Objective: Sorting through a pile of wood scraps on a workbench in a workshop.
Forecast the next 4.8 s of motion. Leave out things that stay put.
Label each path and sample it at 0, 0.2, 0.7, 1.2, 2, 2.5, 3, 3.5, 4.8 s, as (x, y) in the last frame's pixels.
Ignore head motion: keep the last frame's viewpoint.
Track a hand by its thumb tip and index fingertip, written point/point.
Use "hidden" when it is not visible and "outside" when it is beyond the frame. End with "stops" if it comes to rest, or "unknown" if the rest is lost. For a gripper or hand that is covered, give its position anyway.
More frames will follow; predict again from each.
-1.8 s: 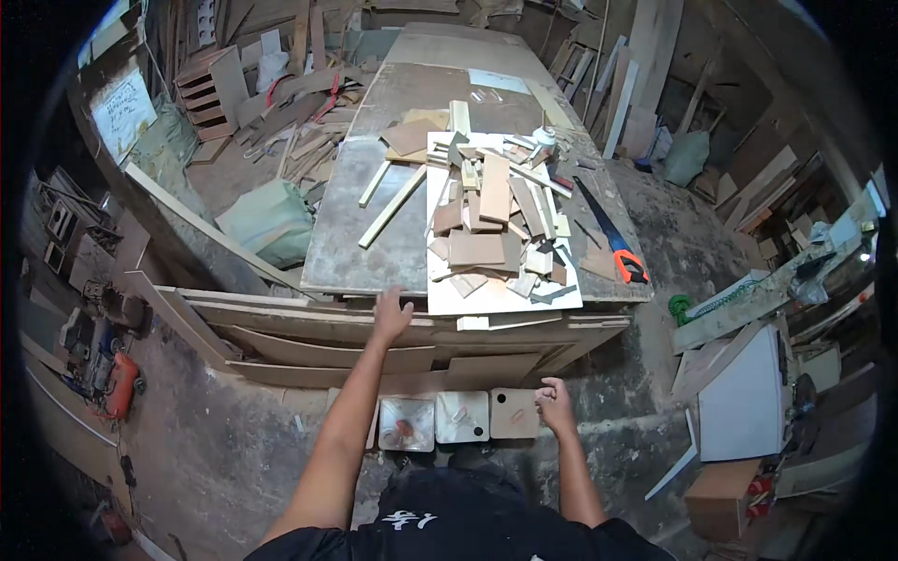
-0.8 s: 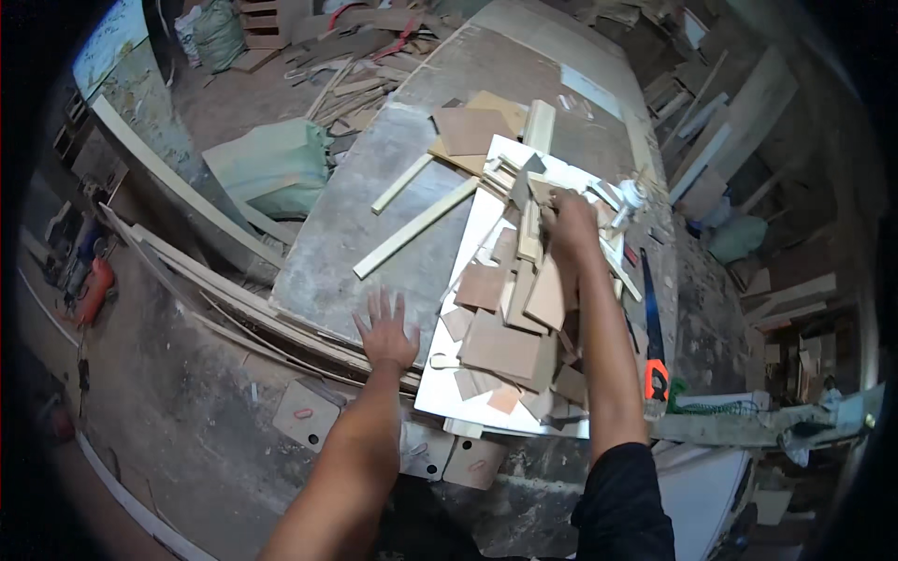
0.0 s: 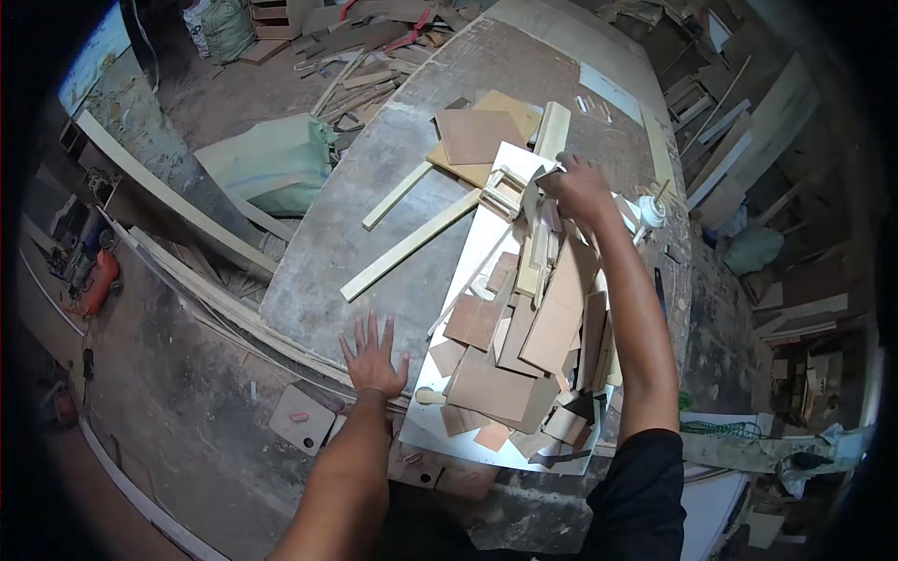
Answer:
small square reddish-brown plywood piece: (473, 321) (473, 321) (473, 321) (452, 307) (393, 311) stops
large brown plywood sheet: (539, 401) (539, 401) (539, 401) (539, 401) (491, 348) (546, 303) (566, 289) (592, 302) (535, 418)
right hand: (554, 190)/(554, 183) (534, 236)/(550, 219) (548, 234)/(559, 216) (542, 306)/(517, 282) (483, 410)/(462, 374) (590, 361)/(576, 319) (617, 321)/(615, 286) (637, 333)/(643, 306) (569, 464)/(567, 433)

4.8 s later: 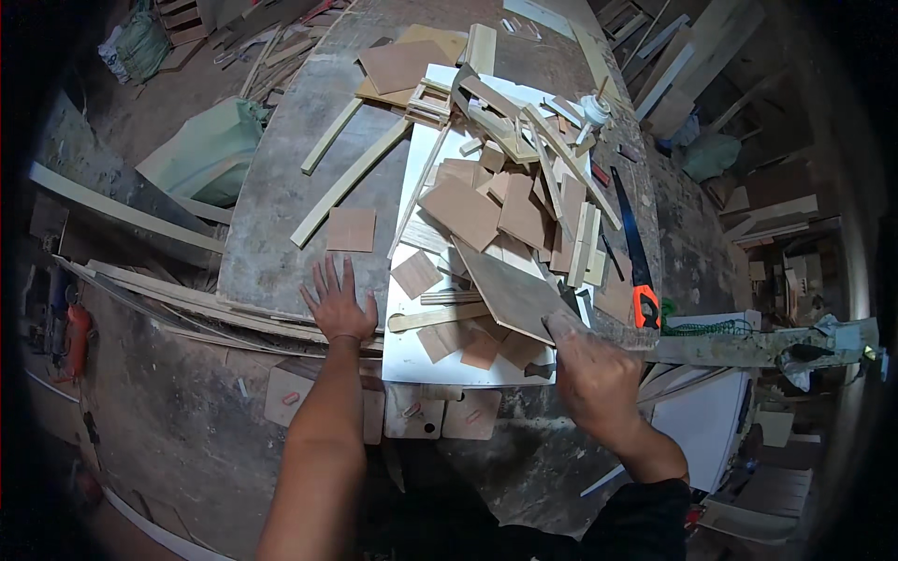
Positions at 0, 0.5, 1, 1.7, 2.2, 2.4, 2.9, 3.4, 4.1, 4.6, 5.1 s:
large brown plywood sheet: (512, 292) (471, 328) (369, 165) (345, 186) stops
rectangular tan plywood piece: (460, 210) (460, 210) (460, 210) (460, 210) (455, 193) (451, 186) (326, 161) (351, 161) stops
long pinkish plywood plank: (568, 224) (568, 224) (568, 224) (568, 224) (568, 224) (568, 224) (568, 224) (558, 169) (389, 208) (327, 187) (327, 187)
right hand: (568, 358)/(556, 320) (563, 404)/(544, 350) (322, 213)/(320, 187) (520, 232)/(517, 202) (448, 248)/(462, 216) (445, 238)/(449, 200) (326, 204)/(331, 165) (529, 225)/(549, 182) (423, 284)/(419, 256) (464, 226)/(474, 183) (530, 220)/(530, 182)

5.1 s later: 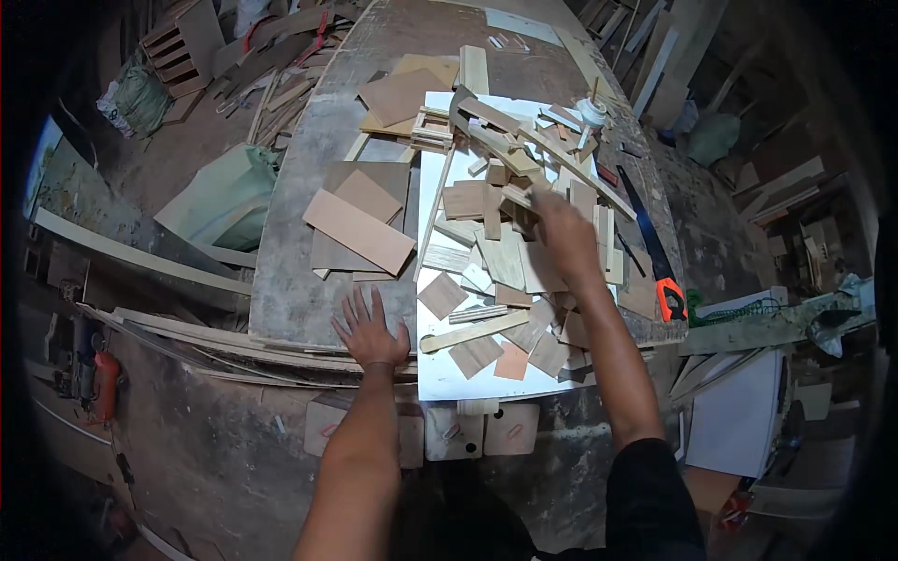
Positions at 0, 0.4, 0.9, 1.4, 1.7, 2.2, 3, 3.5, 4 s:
pair of small plywood rectangles: (533, 205) (568, 194) (369, 211) (350, 255) stops
bunch of small pale wood sticks: hidden hidden hidden hidden (548, 194) (563, 190) (542, 194) (578, 206) (559, 195)
right hand: (545, 230)/(540, 193) (596, 212)/(592, 188) (374, 242)/(369, 217) (536, 220)/(541, 201) (536, 210)/(551, 201) (572, 185)/(572, 177) (539, 196)/(541, 188) (576, 180)/(556, 183) (554, 201)/(554, 195)

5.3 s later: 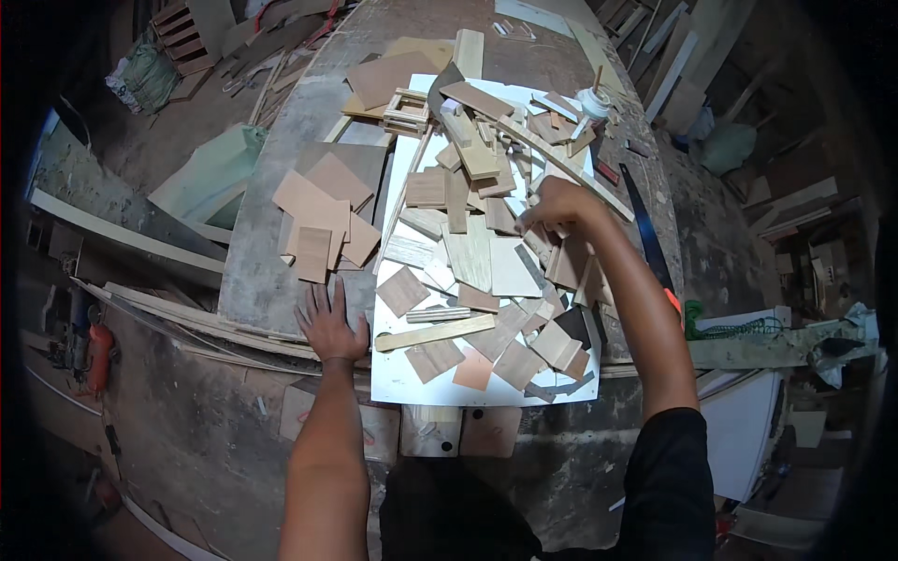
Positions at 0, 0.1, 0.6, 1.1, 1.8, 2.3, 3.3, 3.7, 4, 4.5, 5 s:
bunch of small pale wood sticks: (533, 220) (526, 222) (585, 197) (575, 367) (576, 518) (574, 554) (574, 554) (575, 543) (575, 539) (564, 534) (570, 527)
left hand: (356, 318)/(334, 279) (355, 318)/(334, 278) (357, 318)/(334, 279) (353, 312)/(329, 295) (414, 320)/(410, 299) (498, 304)/(509, 288) (546, 270)/(555, 251) (533, 255)/(544, 230) (488, 265)/(494, 251) (444, 289)/(446, 277) (350, 323)/(350, 312)
right hand: (525, 224)/(544, 222) (525, 223)/(542, 220) (584, 180)/(580, 198) (590, 349)/(569, 351) (607, 499)/(593, 501) (605, 546)/(593, 543) (604, 549)/(594, 547) (607, 534)/(593, 532) (606, 528)/(593, 527) (595, 521)/(581, 521) (604, 518)/(590, 516)

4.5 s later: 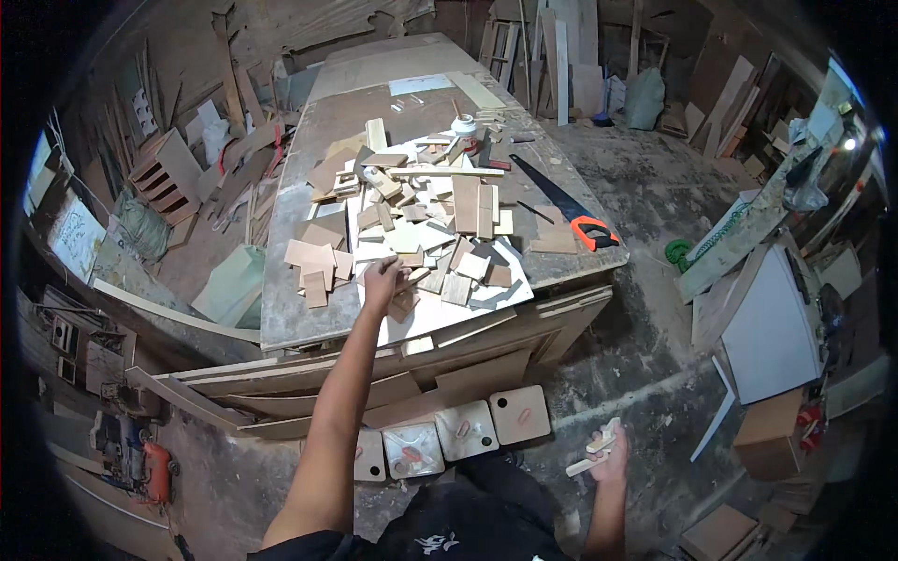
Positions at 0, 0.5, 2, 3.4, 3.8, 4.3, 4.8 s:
bunch of small pale wood sticks: (596, 447) (597, 438) (613, 490) (620, 497) (629, 452) (665, 388) (753, 383)
brown plank with pale wood strips: (473, 206) (473, 206) (473, 206) (464, 187) (389, 227) (531, 219) (537, 253)
left hand: (395, 264)/(397, 260) (354, 324)/(353, 318) (463, 235)/(463, 236) (468, 208)/(456, 206) (386, 238)/(376, 244) (525, 240)/(502, 237) (497, 256)/(490, 266)
right hand: (619, 421)/(605, 427) (626, 415)/(612, 419) (640, 474)/(630, 477) (650, 485)/(637, 486) (652, 432)/(639, 436) (681, 367)/(669, 373) (755, 367)/(749, 370)

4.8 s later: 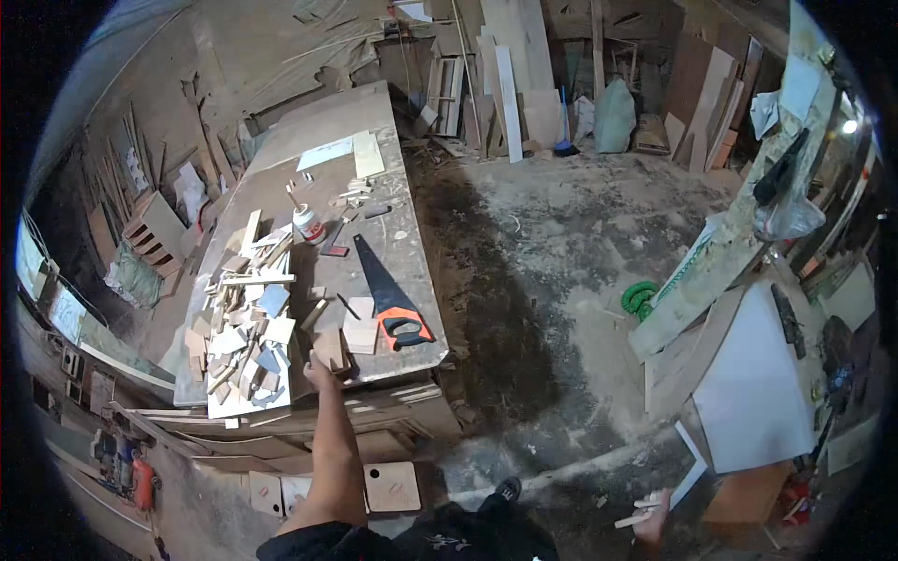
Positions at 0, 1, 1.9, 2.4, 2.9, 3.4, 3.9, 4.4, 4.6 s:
bunch of small pale wood sticks: (641, 511) (515, 271) (346, 202) (339, 184) stops
brown plank with pale wood strips: (331, 351) (305, 347) stops
left hand: (293, 356)/(295, 362) (279, 384)/(276, 387) (359, 377)/(350, 383) (362, 219)/(357, 226) (395, 316)/(387, 320) (463, 436)/(445, 444) (373, 527)/(370, 530) (293, 516)/(291, 515) (273, 511)/(274, 507)
right hand: (661, 479)/(650, 484) (518, 249)/(514, 258) (353, 187)/(350, 199) (360, 174)/(336, 190) (372, 256)/(350, 307) (411, 395)/(421, 465) (313, 487)/(325, 553) (242, 470)/(233, 513) (230, 462)/(214, 491)

